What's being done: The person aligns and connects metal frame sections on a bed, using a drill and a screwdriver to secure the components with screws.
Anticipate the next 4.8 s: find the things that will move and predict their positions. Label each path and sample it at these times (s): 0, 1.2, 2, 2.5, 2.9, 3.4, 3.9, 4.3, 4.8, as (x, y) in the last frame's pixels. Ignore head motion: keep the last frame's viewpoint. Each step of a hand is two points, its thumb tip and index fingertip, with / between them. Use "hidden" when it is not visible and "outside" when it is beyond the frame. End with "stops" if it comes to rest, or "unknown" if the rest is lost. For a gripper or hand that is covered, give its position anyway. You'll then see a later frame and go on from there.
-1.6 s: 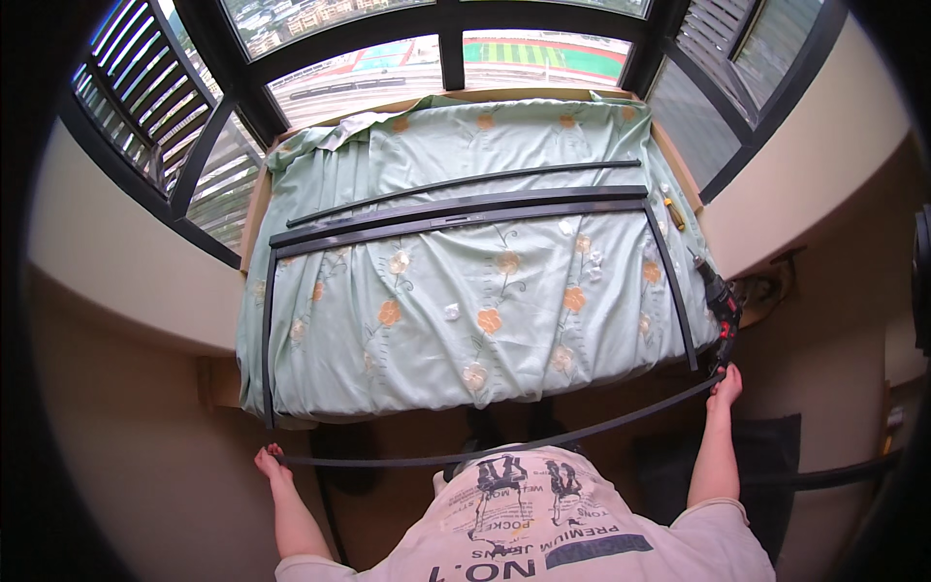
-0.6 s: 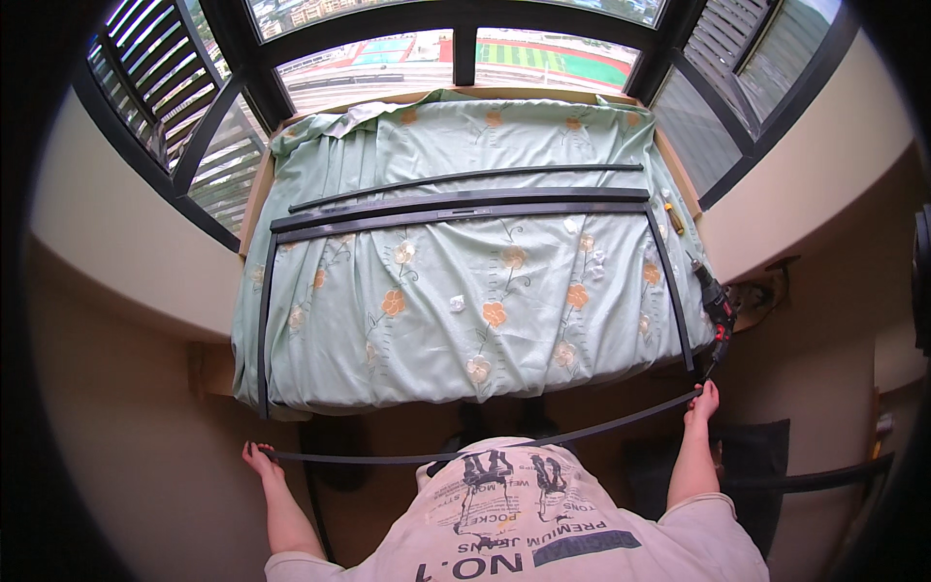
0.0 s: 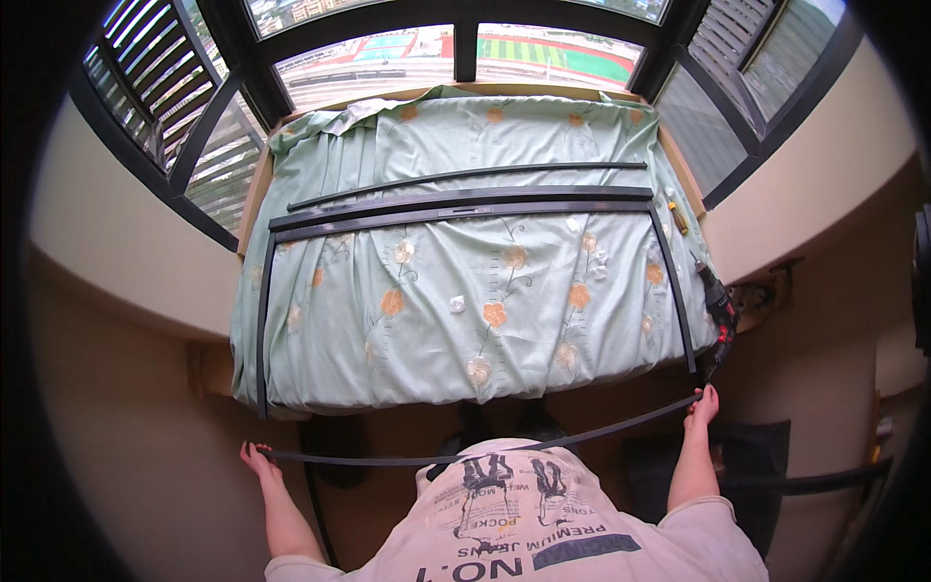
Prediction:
long dark metal rail with latch catch: (492, 453) (560, 439) (564, 454) (561, 434) (554, 435) (529, 466) (530, 464) (536, 443) (560, 427)
left hand: (248, 441)/(244, 438) (293, 467)/(296, 467) (277, 474)/(286, 468) (242, 448)/(254, 436) (238, 459)/(233, 433) (222, 548)/(169, 490) (192, 512)/(174, 461) (169, 429)/(175, 405) (274, 447)/(286, 452)
right hand: (709, 383)/(707, 381) (684, 385)/(682, 379) (698, 396)/(697, 386) (720, 373)/(715, 364) (715, 369)/(710, 360) (644, 403)/(637, 399) (654, 403)/(648, 400) (686, 394)/(682, 387) (689, 381)/(686, 375)

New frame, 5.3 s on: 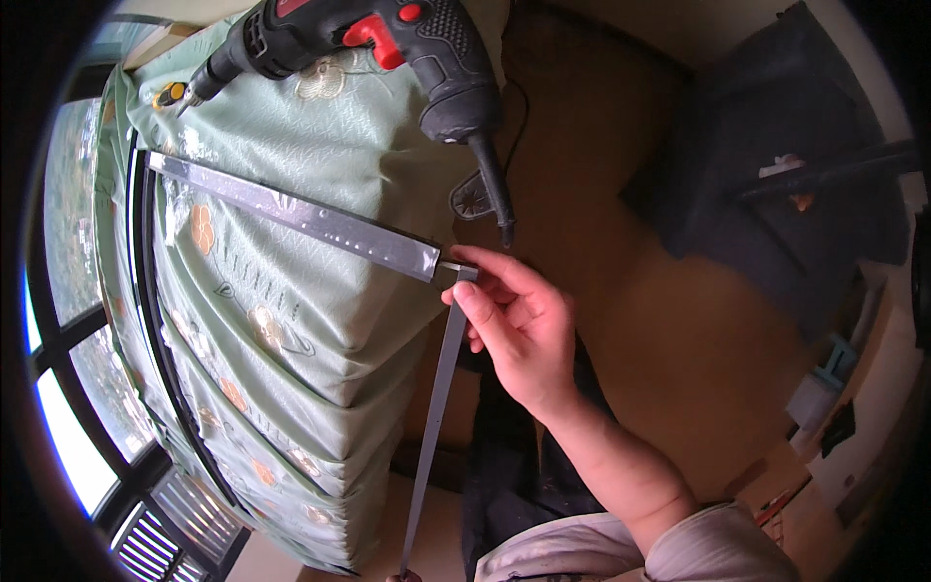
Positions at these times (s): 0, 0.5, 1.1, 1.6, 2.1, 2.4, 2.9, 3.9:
long dark metal rail with latch catch: (433, 422) (432, 426) (434, 421) (445, 432) (434, 434) (421, 461) (406, 525) (368, 562)
dark metal retractable screen frame: (154, 327) (154, 327) (154, 327) (152, 340) (149, 353) (167, 379) (193, 455) (237, 503)
left hand: (404, 570)/(399, 576) (388, 566)/(384, 572) (384, 558)/(388, 564) (384, 552)/(392, 556) (376, 553)/(384, 545) (372, 543)/(373, 536) (381, 581)/(376, 572) (367, 579)/(364, 573)
right hand: (466, 290)/(459, 256) (468, 279)/(464, 243) (441, 266)/(444, 244) (423, 224)/(422, 240) (448, 195)/(444, 206) (487, 165)/(472, 167) (335, 523)/(342, 518) (347, 570)/(350, 567)

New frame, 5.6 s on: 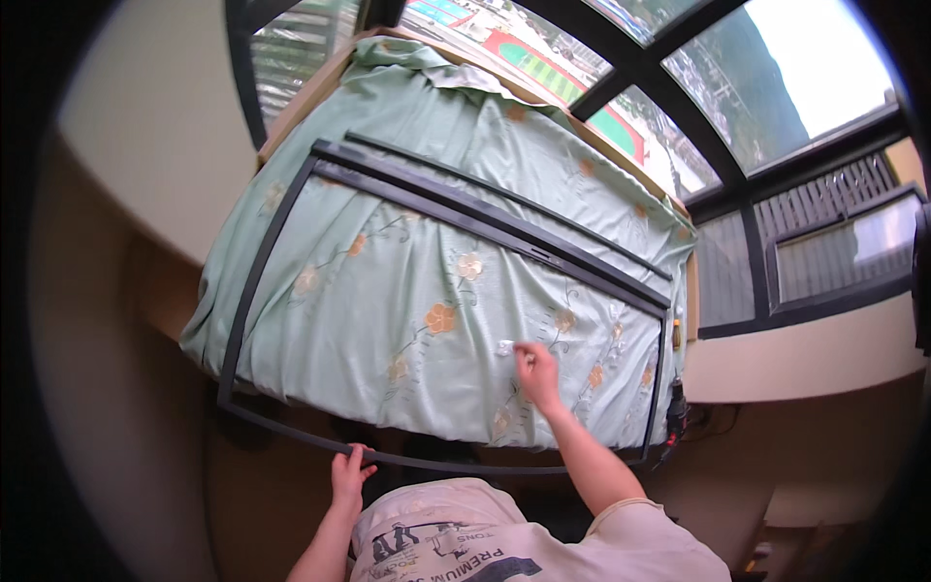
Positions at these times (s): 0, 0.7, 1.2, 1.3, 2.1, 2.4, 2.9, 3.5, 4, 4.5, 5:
long dark metal rail with latch catch: (429, 464) (445, 487) (445, 487) (445, 487) (443, 488) (433, 486) (434, 485) (410, 490) stops
dark metal retractable screen frame: (509, 240) (480, 246) (479, 244) (475, 244) (491, 268) (480, 306) (495, 330) stops
small clear plastic packet: (505, 348) (478, 280) (461, 236) (525, 149) (508, 148) stops
left hand: (356, 447)/(361, 448) (506, 360)/(509, 345) (511, 256)/(503, 237) (483, 396)/(477, 386) (441, 467)/(443, 470) (442, 467)/(444, 469) (437, 467)/(441, 470) (461, 396)/(458, 399) (470, 391)/(466, 392) (471, 387)/(468, 386) (474, 386)/(471, 385)
right hand: (519, 354)/(518, 349) (536, 268)/(535, 257) (534, 261)/(534, 258) (536, 260)/(535, 258) (529, 313)/(532, 311) (524, 359)/(526, 357) (512, 402)/(513, 397) (507, 416)/(507, 410) (516, 418)/(517, 408) (621, 433)/(636, 429) (598, 421)/(601, 419)

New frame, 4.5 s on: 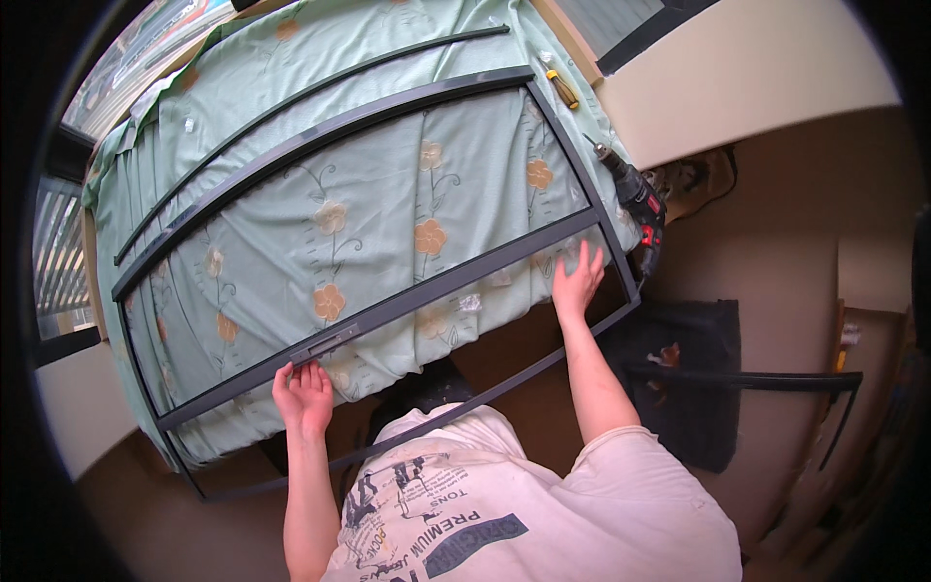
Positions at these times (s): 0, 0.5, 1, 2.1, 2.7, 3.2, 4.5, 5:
long dark metal rail with latch catch: (422, 429) (422, 429) (422, 429) (422, 429) (422, 429) (422, 429) (390, 402) (390, 396)
dark metal retractable screen frame: (335, 255) (328, 252) (328, 258) (331, 246) (311, 257) (253, 299) (284, 330) (279, 337)
small clear plastic packet: (470, 303) (470, 303) (451, 298) (583, 238) hidden hidden hidden hidden
left hand: (287, 364)/(297, 357) (283, 365)/(293, 358) (283, 365)/(293, 359) (282, 361)/(294, 356) (291, 357)/(301, 353) (306, 373)/(313, 362) (368, 438)/(364, 432) (359, 437)/(358, 430)
right hand: (562, 261)/(582, 243) (496, 276)/(507, 267) (454, 310)/(443, 295) (588, 233)/(583, 235) (429, 264)/(422, 246) (336, 350)/(328, 344) (391, 435)/(379, 426) (383, 437)/(373, 432)

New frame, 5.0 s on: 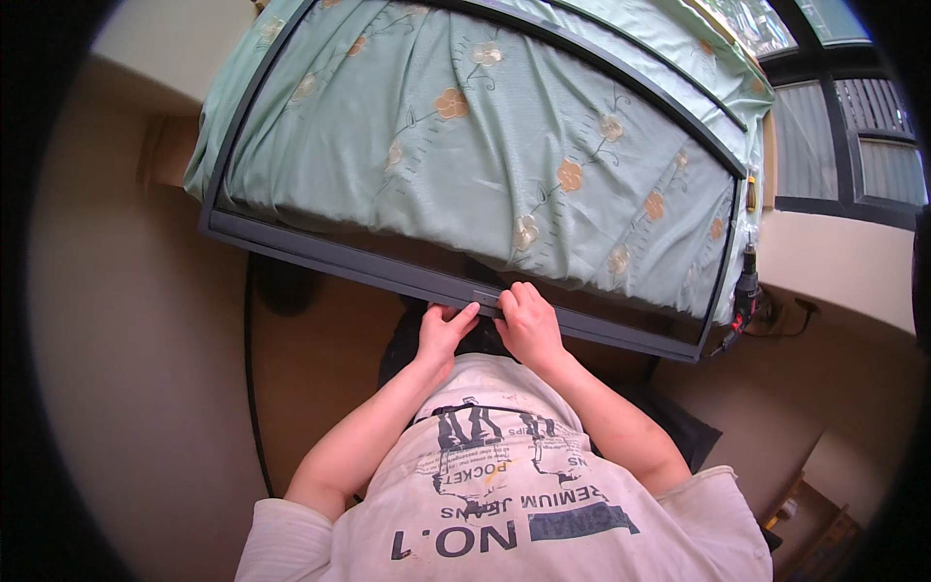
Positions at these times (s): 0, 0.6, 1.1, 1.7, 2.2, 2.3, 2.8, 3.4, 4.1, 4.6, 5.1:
long dark metal rail with latch catch: (451, 301) (468, 308) (467, 310) (444, 308) (439, 316) (440, 317) (439, 317) (411, 338) (416, 348) (409, 343) (413, 338)
dark metal retractable screen frame: (495, 160) (505, 161) (560, 175) (578, 184) (616, 200) (616, 203) (620, 203) (590, 224) (572, 235) stops
left hand: (472, 305)/(471, 299) (473, 282)/(471, 277) (460, 271)/(465, 274) (519, 326)/(515, 319) (633, 352)/(630, 350) (633, 352)/(629, 350) (645, 356)/(642, 353) (633, 385)/(628, 381) (659, 394)/(650, 392) (655, 395)/(644, 392) (656, 386)/(646, 383)
right hand: (504, 321)/(509, 308) (539, 339)/(537, 332) (579, 311)/(570, 307) (689, 337)/(681, 337) (681, 335)/(678, 334) (680, 333)/(678, 333) (679, 338)/(675, 338) (683, 340)/(677, 335) (679, 317)/(677, 315) (678, 321)/(676, 321) (673, 329)/(671, 328)

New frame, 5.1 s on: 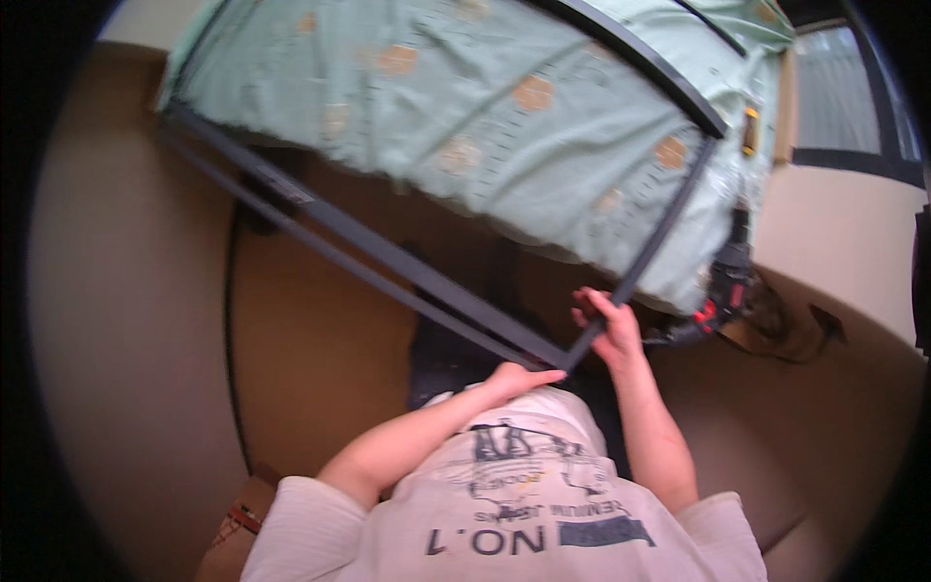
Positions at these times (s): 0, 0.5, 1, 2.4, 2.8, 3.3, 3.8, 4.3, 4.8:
long dark metal rail with latch catch: (335, 256) (308, 236) (280, 221) (302, 230) (301, 224) (299, 221) (298, 218) (278, 213) (277, 213)
dark metal retractable screen frame: (444, 138) (379, 81) (356, 67) (339, 122) (312, 142) (304, 137) (307, 134) (297, 126) (311, 119)
left hand: (557, 373)/(552, 366) (266, 186)/(285, 177) (250, 178)/(270, 166) (277, 204)/(308, 199) (273, 215)/(306, 199) (279, 218)/(309, 202) (281, 218)/(313, 196) (249, 193)/(264, 167) (250, 197)/(272, 172)
right hand: (594, 295)/(593, 294) (598, 283)/(600, 281) (628, 293)/(629, 293) (338, 237)/(311, 219) (332, 236)/(307, 219) (314, 232)/(301, 213) (318, 229)/(296, 208) (307, 228)/(286, 206) (303, 232)/(288, 207)

